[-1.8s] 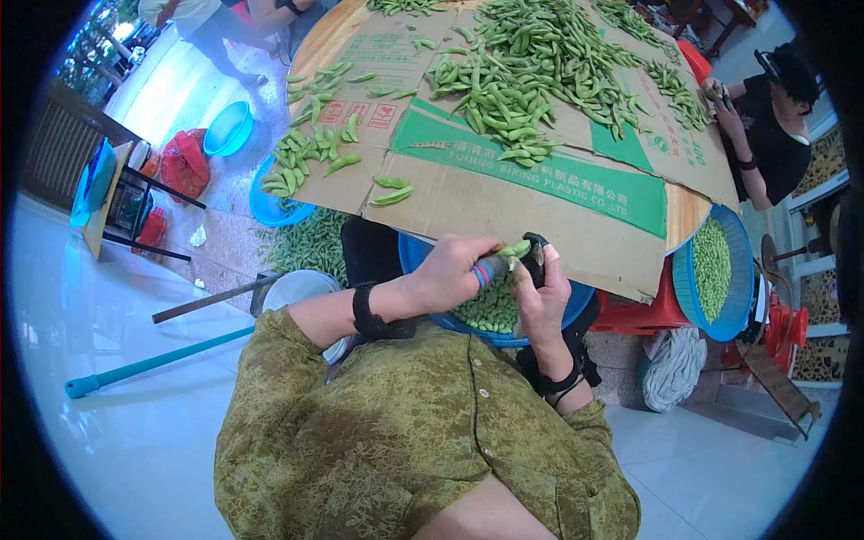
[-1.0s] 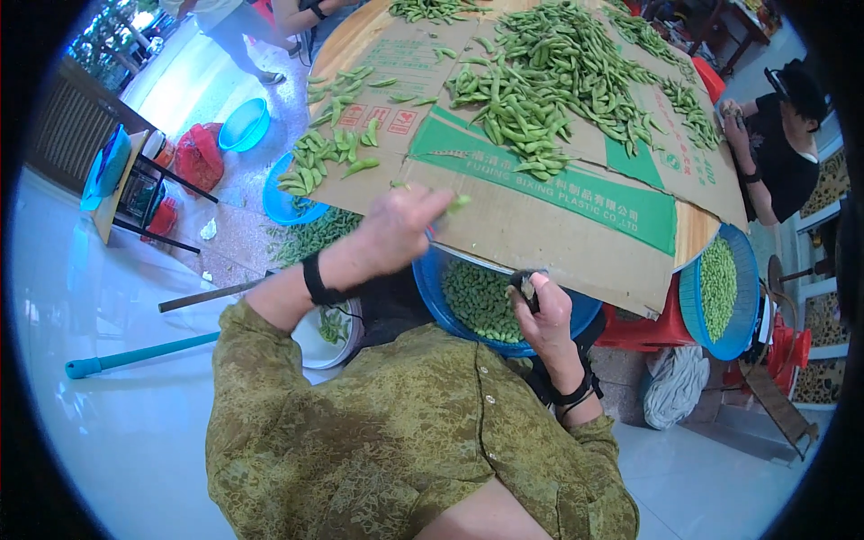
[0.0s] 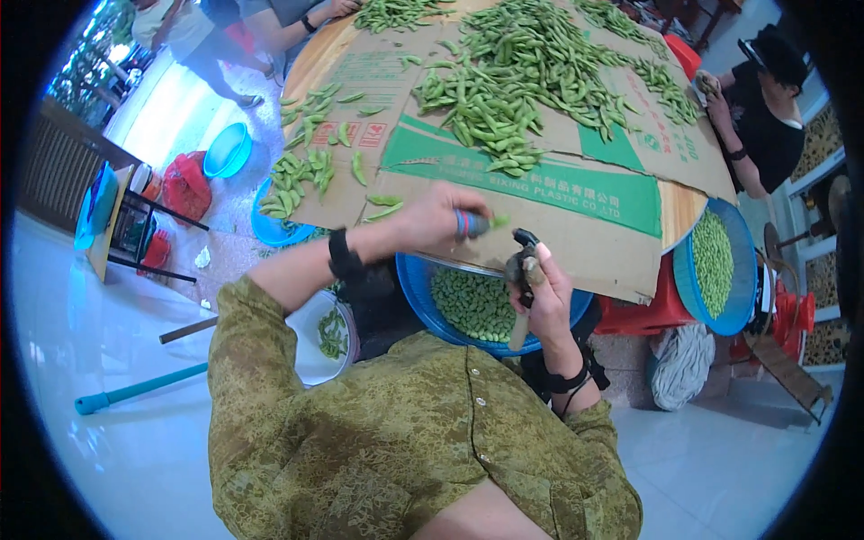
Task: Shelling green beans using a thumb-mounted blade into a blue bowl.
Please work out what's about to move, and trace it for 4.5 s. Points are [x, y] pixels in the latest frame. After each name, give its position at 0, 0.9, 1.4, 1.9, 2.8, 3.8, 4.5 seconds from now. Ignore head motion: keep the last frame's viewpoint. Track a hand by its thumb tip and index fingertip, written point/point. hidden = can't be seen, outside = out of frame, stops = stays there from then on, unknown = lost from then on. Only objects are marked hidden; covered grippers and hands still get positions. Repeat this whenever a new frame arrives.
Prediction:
small knife with pale handle: [520, 324] [512, 339] [517, 346] [509, 345] hidden hidden [534, 322]
green bean pod: [498, 220] [507, 261] [503, 260] [496, 265] [492, 279] hidden hidden
left hand: [481, 228]/[491, 224] [487, 259]/[496, 261] [492, 266]/[503, 253] [490, 253]/[492, 256] [486, 287]/[491, 262] [334, 137]/[341, 126] [472, 148]/[474, 140]
right hand: [533, 258]/[517, 237] [515, 279]/[509, 252] [524, 276]/[509, 250] [511, 278]/[501, 256] [503, 290]/[509, 277] [522, 286]/[529, 276] [544, 264]/[534, 240]

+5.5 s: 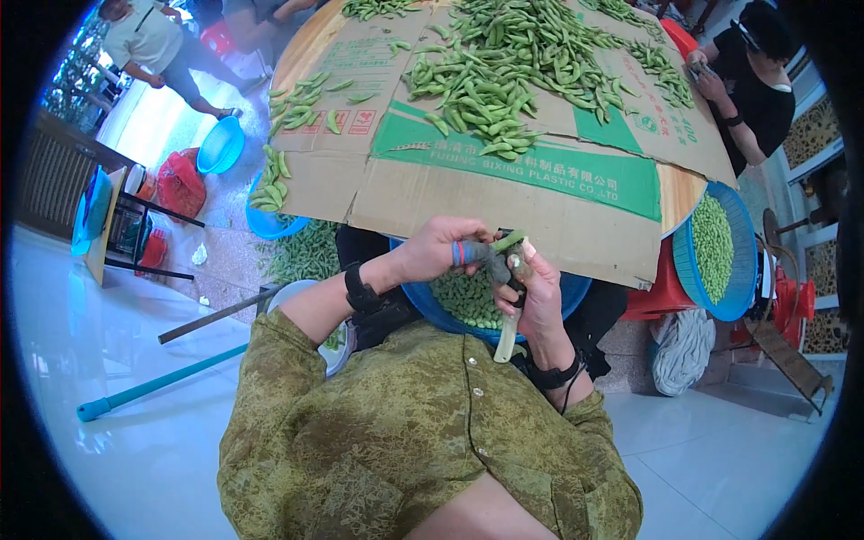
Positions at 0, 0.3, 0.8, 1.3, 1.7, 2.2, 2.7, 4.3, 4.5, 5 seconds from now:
green bean pod: [506, 242] [509, 244] [505, 239] [501, 246] [498, 259] [503, 282] [484, 257] [377, 136] stops
green bean pod: hidden hidden hidden hidden hidden hidden hidden [492, 195] [510, 234] [508, 244]
left hand: [488, 249]/[494, 250] [487, 250]/[492, 254] [481, 252]/[497, 234] [482, 243]/[493, 254] [484, 263]/[497, 266] [486, 287]/[491, 290] [476, 263]/[473, 252] [475, 199]/[476, 192] [491, 240]/[498, 234] [491, 252]/[497, 243]
right hand: [516, 257]/[501, 239] [521, 257]/[503, 239] [515, 252]/[505, 254] [508, 261]/[499, 260] [493, 272]/[519, 243] [503, 290]/[519, 267] [523, 257]/[529, 237] [525, 252]/[511, 238] [522, 254]/[506, 239] [515, 262]/[505, 238]

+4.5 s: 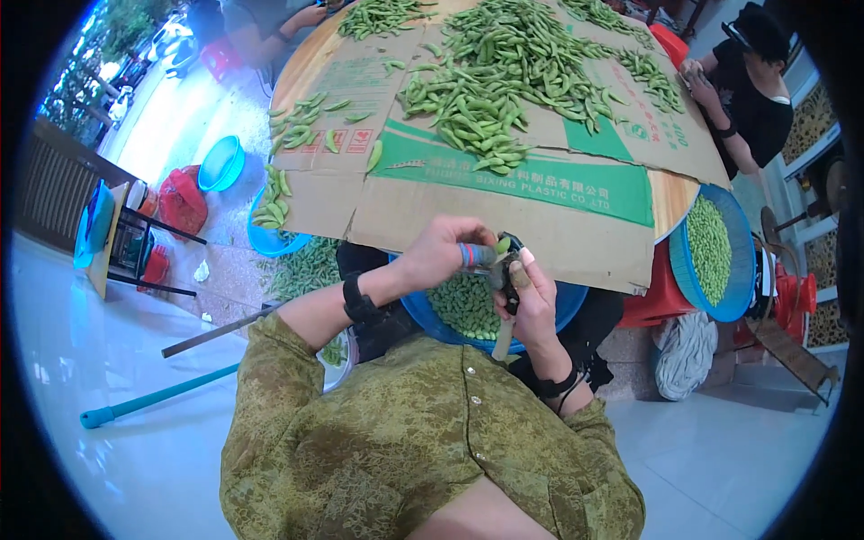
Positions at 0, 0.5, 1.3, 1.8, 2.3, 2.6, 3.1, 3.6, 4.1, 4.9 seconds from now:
small knife with pale handle: [504, 335] [501, 339] hidden hidden [528, 319] [515, 329] [511, 327] [540, 314] [566, 302] [514, 328]
green bean pod: [502, 246] [501, 256] [502, 270] [348, 189] [317, 187] stops
green bean pod: hidden hidden hidden hidden [507, 175] [514, 242] [508, 253] [506, 270] [461, 239] [396, 194]
left hand: [486, 253]/[492, 247] [486, 265]/[491, 255] [492, 257]/[496, 261] [423, 194]/[427, 183] [495, 193]/[496, 188] [503, 249]/[506, 248] [494, 251]/[499, 250] [493, 259]/[499, 260] [453, 183]/[460, 171] [509, 244]/[514, 239]
right hand: [516, 265]/[501, 251] [509, 274]/[499, 251] [498, 282]/[508, 254] [511, 274]/[516, 255] [536, 253]/[532, 228] [522, 259]/[512, 231] [510, 271]/[506, 241] [505, 276]/[513, 251] [498, 259]/[503, 250] [532, 252]/[519, 233]

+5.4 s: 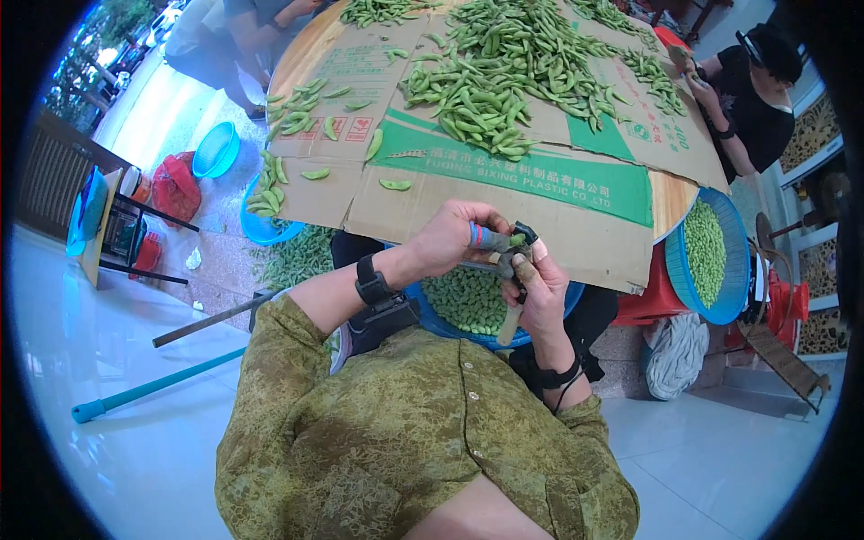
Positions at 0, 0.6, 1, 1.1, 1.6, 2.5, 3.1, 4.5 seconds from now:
small knife with pale handle: [510, 321] [510, 344] [508, 336] [509, 325] hidden hidden hidden [508, 340]
green bean pod: [516, 240] [505, 246] [495, 247] [501, 243] [495, 259] [489, 255] hidden [408, 172]
left hand: [501, 238]/[508, 231] [485, 252]/[500, 237] [491, 240]/[495, 251] [491, 247]/[493, 254] [473, 269]/[489, 256] [471, 260]/[477, 246] [464, 278]/[485, 255] [488, 275]/[494, 259]
right hand: [519, 258]/[512, 233] [518, 262]/[504, 237] [511, 263]/[503, 244] [507, 264]/[504, 246] [499, 266]/[518, 251] [498, 273]/[512, 261] [489, 278]/[505, 260] [536, 268]/[513, 236]

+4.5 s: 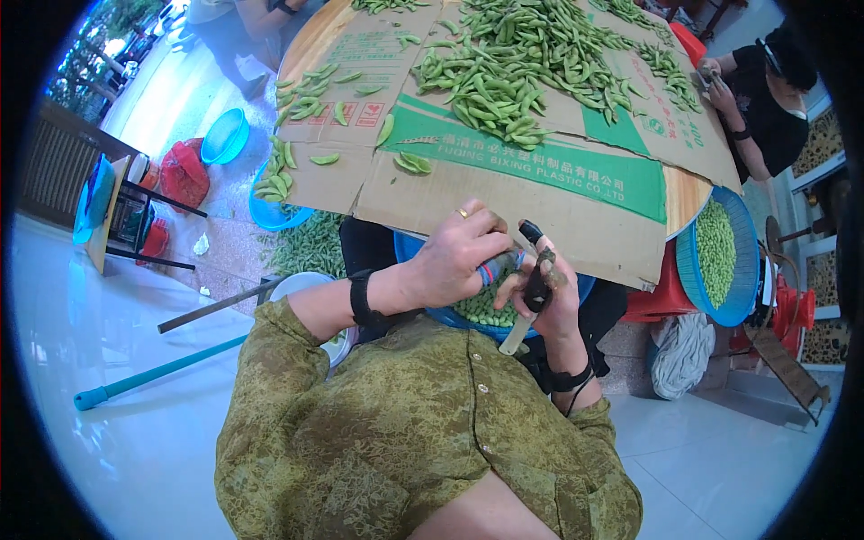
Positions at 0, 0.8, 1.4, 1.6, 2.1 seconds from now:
small knife with pale handle: [517, 332] [503, 329] [501, 343] [500, 344] [519, 315]
left hand: [499, 265]/[505, 248] [497, 278]/[511, 260] [507, 133]/[515, 129] [510, 137]/[517, 131] [517, 190]/[508, 186]
right hand: [547, 259]/[525, 227] [559, 258]/[522, 225] [523, 257]/[495, 275] [520, 260]/[491, 275] [556, 242]/[533, 228]

